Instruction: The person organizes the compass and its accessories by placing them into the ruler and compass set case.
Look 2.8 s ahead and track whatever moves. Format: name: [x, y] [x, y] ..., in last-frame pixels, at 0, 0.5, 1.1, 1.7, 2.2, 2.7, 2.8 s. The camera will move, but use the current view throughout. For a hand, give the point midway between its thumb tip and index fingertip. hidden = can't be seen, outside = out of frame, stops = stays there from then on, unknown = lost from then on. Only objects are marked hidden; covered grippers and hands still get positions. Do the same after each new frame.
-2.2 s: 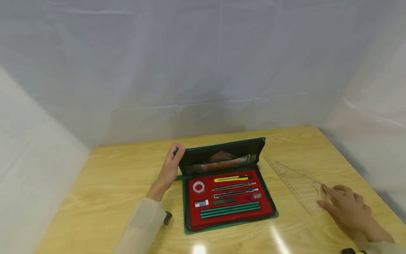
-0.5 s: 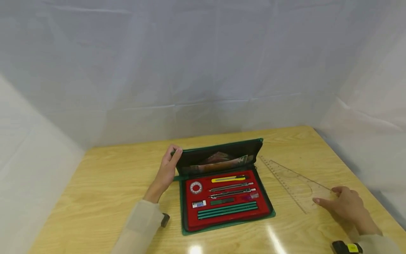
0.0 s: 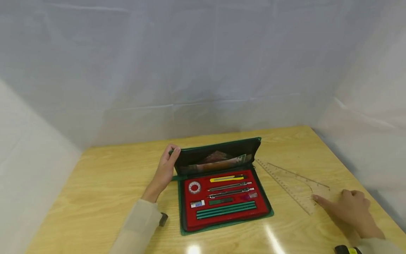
clear plastic triangle ruler: [299, 184] [302, 186] [306, 187] [309, 188] [310, 191] hidden hidden
right hand: [319, 195] [324, 189] [323, 185] [325, 181] [327, 184] unknown

